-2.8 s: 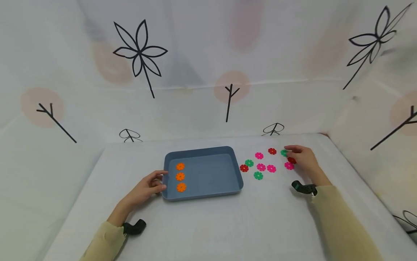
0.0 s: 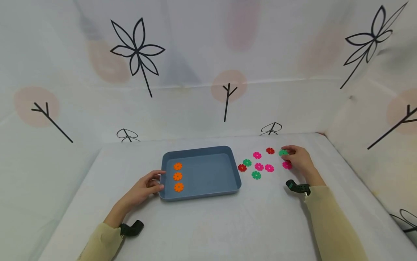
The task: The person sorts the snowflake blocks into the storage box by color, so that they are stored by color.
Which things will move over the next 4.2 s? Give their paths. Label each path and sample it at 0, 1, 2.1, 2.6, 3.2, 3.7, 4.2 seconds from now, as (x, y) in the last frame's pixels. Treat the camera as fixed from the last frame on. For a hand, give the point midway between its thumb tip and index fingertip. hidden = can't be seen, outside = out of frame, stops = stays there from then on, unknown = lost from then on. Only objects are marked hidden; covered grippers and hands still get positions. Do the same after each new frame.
green snowflake block: (283, 153) (284, 153) (281, 154) (276, 151) (244, 147) (219, 154) (203, 157)
right hand: (289, 153) (289, 152) (288, 150) (285, 148) (252, 145) (224, 151) (208, 155)

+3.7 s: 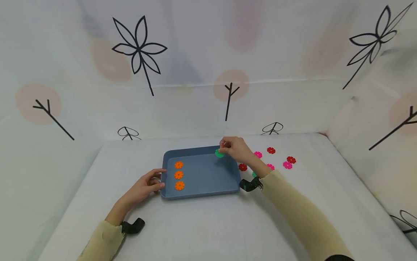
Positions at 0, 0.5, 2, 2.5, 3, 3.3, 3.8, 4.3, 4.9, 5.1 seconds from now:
green snowflake block: (220, 153) (204, 156) (190, 163) stops
right hand: (225, 150) (209, 154) (196, 161) (197, 161) (197, 161) (196, 160) (206, 150) (234, 146) (257, 158) (256, 160)

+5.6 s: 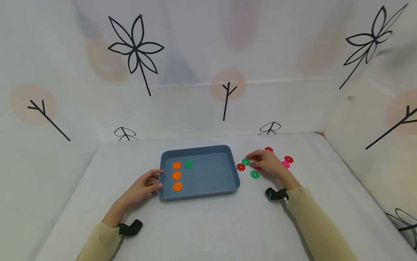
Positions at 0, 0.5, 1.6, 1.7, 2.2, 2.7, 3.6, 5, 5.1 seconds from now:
green snowflake block: (246, 162) (246, 162) (247, 161) (248, 161) (249, 160) (251, 160) (243, 155) (207, 160) (206, 162)
right hand: (254, 162) (252, 163) (251, 164) (252, 164) (253, 163) (255, 163) (249, 157) (213, 161) (212, 162)

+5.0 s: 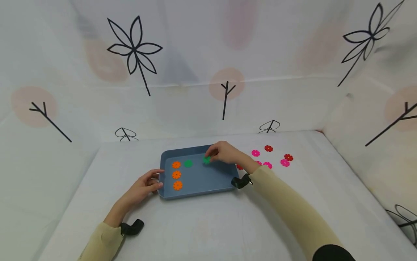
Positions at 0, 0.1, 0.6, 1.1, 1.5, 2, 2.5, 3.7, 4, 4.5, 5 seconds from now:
green snowflake block: (207, 159) (205, 161) (196, 168) (192, 173) (190, 173) stops
right hand: (213, 160) (212, 161) (203, 167) (199, 171) (198, 172) (198, 172) (196, 171) (196, 172) (196, 171) (196, 171) (205, 164)

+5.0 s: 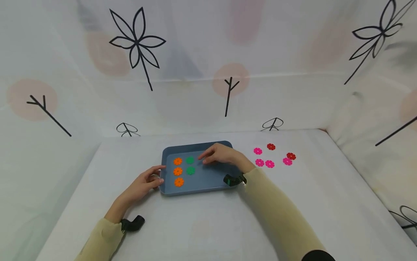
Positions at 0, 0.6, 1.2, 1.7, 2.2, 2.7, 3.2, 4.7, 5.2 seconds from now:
green snowflake block: (257, 171) (257, 171) (257, 171) (257, 171) (256, 172) (257, 171) (257, 171) (246, 166) (233, 165)
right hand: (207, 161) (237, 151) (260, 166) (261, 172) (260, 174) (261, 173) (262, 173) (254, 166) (241, 164)

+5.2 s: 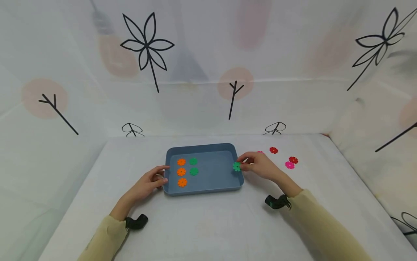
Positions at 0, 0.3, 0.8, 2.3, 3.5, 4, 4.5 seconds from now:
green snowflake block: (237, 167) (236, 166) (227, 164) (203, 175) (198, 181) stops
right hand: (244, 166) (243, 164) (233, 162) (209, 173) (204, 181) (202, 182) (203, 179)

